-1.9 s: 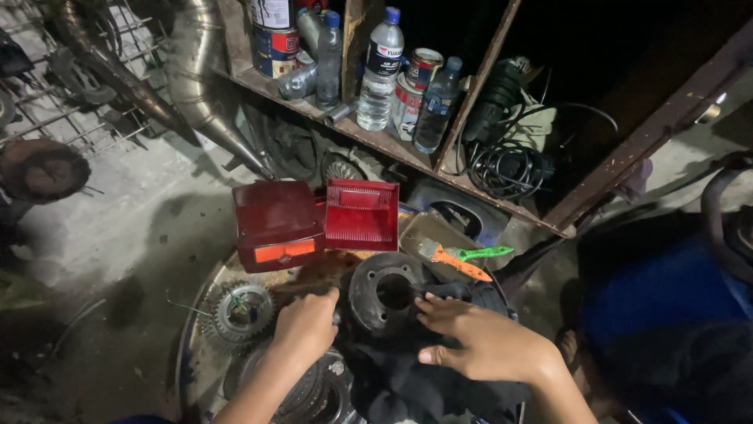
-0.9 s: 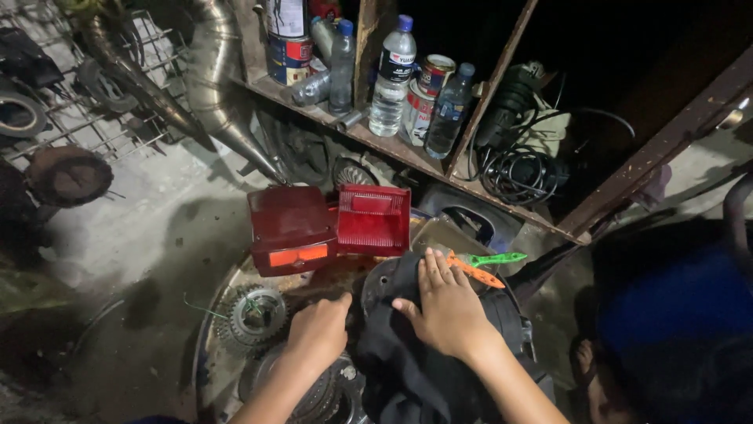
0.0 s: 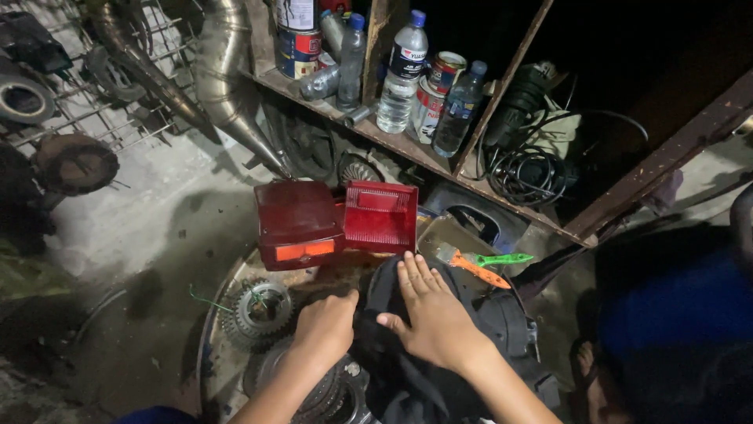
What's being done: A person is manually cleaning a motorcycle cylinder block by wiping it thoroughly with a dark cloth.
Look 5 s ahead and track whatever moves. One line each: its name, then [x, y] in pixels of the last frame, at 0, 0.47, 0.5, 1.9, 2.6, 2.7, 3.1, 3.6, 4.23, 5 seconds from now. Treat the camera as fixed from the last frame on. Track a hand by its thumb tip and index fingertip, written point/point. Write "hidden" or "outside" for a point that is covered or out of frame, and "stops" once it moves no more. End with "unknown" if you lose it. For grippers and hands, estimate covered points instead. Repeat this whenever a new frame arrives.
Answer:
dark cloth: [426, 339] [439, 343] [439, 343] [427, 338] [444, 346] [445, 348] [449, 356] [442, 346] [435, 340] [442, 346]
left hand: [339, 320]/[353, 297] [337, 318]/[353, 301] [336, 318]/[353, 301] [343, 325]/[352, 307] [340, 318]/[352, 300] [345, 325]/[352, 299] [351, 330]/[353, 299] [349, 330]/[353, 293] [338, 325]/[352, 301] [340, 322]/[352, 294]
right hand: [379, 314]/[401, 262] [372, 366]/[378, 297] [373, 370]/[378, 300] [376, 317]/[392, 261] [372, 385]/[377, 312] [376, 389]/[380, 316] [406, 381]/[415, 312] [403, 322]/[420, 268] [364, 346]/[380, 277] [361, 375]/[373, 301]

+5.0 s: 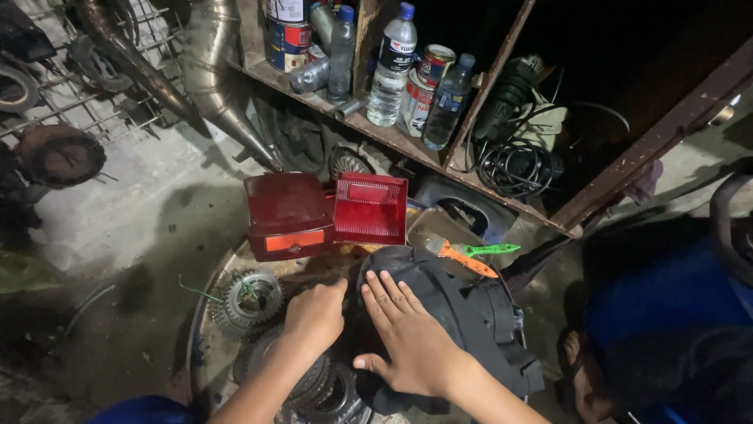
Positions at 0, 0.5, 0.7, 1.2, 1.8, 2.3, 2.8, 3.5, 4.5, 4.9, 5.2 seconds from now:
dark cloth: [431, 330] [425, 325] [418, 323] [429, 328] [432, 338] [436, 344] [434, 342] [420, 329] [419, 326] [428, 326] [434, 331]
left hand: [331, 310]/[343, 283] [336, 317]/[343, 287] [331, 307]/[343, 285] [343, 318]/[344, 283] [339, 319]/[343, 284] [339, 317]/[344, 285] [330, 309]/[343, 286] [334, 314]/[338, 299] [341, 319]/[342, 288] stops
right hand: [351, 360]/[363, 288] [346, 317]/[360, 261] [355, 299]/[369, 249] [392, 286]/[408, 245] [408, 324]/[435, 274] [386, 365]/[421, 300] [352, 370]/[364, 297] [342, 314]/[352, 265] [372, 286]/[377, 245] [392, 285]/[404, 244] [409, 297]/[420, 255]

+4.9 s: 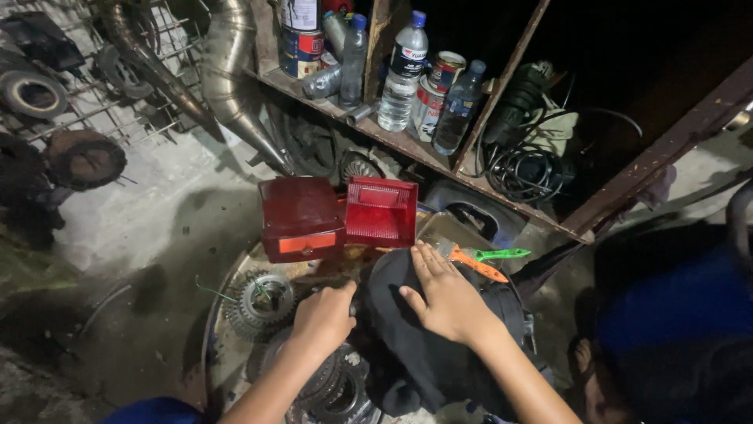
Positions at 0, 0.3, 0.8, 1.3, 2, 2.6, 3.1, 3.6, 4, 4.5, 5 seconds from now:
left hand: [351, 321]/[352, 285] [350, 320]/[354, 286] [344, 316]/[353, 292] [331, 315]/[354, 288] [338, 305]/[347, 300] [336, 310]/[352, 284] [337, 311]/[350, 294] [333, 309]/[354, 289] [348, 317]/[353, 300] [346, 321]/[352, 291] [346, 322]/[350, 303]
right hand: [402, 289]/[414, 248] [418, 301]/[430, 259] [428, 338]/[444, 289] [397, 408]/[408, 320] [362, 334]/[362, 285] [373, 302]/[371, 263] [375, 311]/[380, 266] [377, 319]/[382, 273] [387, 291]/[394, 251] [393, 302]/[408, 261] [404, 302]/[423, 261]

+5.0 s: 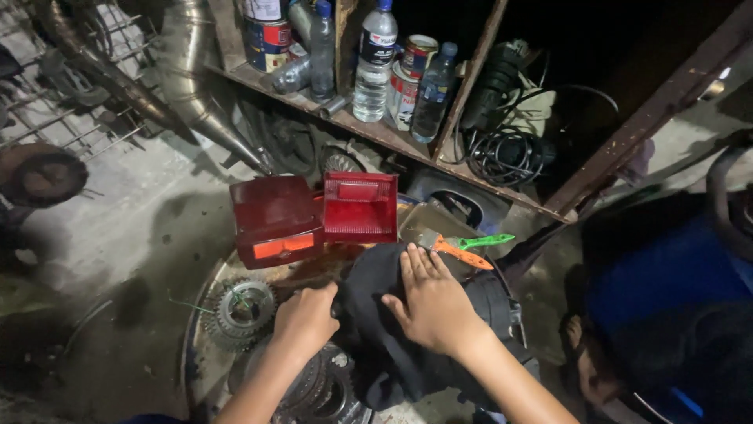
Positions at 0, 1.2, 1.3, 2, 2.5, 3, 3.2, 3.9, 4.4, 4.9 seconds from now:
left hand: [329, 322]/[333, 303] [320, 314]/[333, 303] [326, 311]/[334, 306] [336, 302]/[336, 318] [337, 303]/[337, 317] [320, 313]/[327, 311] [332, 315]/[332, 307] [331, 323]/[328, 300] [320, 311]/[327, 321] [315, 315]/[333, 309]
right hand: [386, 297]/[404, 254] [377, 326]/[399, 268] [376, 318]/[394, 261] [366, 357]/[359, 286] [359, 360]/[356, 290] [355, 303]/[366, 259] [370, 295]/[384, 256] [377, 301]/[390, 258] [358, 346]/[358, 283] [360, 362]/[365, 297]

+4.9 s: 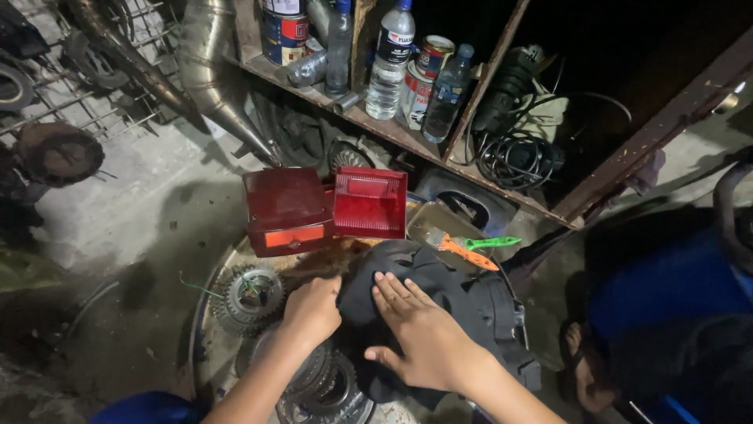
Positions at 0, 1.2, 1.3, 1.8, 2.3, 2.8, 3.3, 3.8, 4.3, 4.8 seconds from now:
dark cloth: [419, 320] [425, 320] [421, 316] [415, 317] [427, 333] [416, 317] [429, 320] [429, 319] [416, 317] [426, 331]
left hand: [322, 306]/[340, 301] [339, 313]/[341, 277] [339, 312]/[340, 285] [330, 302]/[338, 310] [321, 305]/[338, 281] [328, 303]/[340, 297] [328, 310]/[338, 285] [335, 315]/[339, 284] [328, 307]/[334, 308] [326, 309]/[339, 283]
right hand: [367, 353]/[374, 289] [396, 302]/[413, 256] [390, 297]/[409, 252] [367, 334]/[369, 277] [385, 374]/[388, 306] [363, 310]/[369, 264] [401, 310]/[416, 266] [401, 306]/[414, 260] [358, 329]/[365, 269] [379, 387]/[377, 317]

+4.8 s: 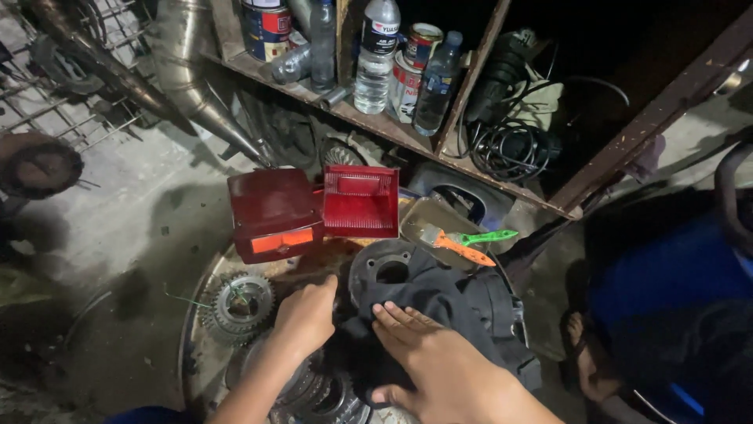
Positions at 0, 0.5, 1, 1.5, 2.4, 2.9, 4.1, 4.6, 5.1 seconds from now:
dark cloth: [421, 334] [412, 315] [419, 317] [425, 323] [416, 326] [414, 325] [425, 327] [413, 318] [412, 322]
left hand: [319, 314]/[332, 286] [324, 308]/[333, 299] [330, 318]/[331, 284] [333, 318]/[332, 284] [321, 316]/[334, 281] [320, 316]/[331, 281] [337, 316]/[335, 280] [336, 311]/[334, 303] [317, 305]/[333, 299]
right hand: [374, 396]/[371, 322] [349, 305]/[359, 258] [387, 298]/[401, 254] [394, 305]/[411, 258] [365, 364]/[360, 300] [361, 361]/[359, 295] [404, 318]/[415, 272] [367, 302]/[375, 248] [364, 358]/[356, 295]

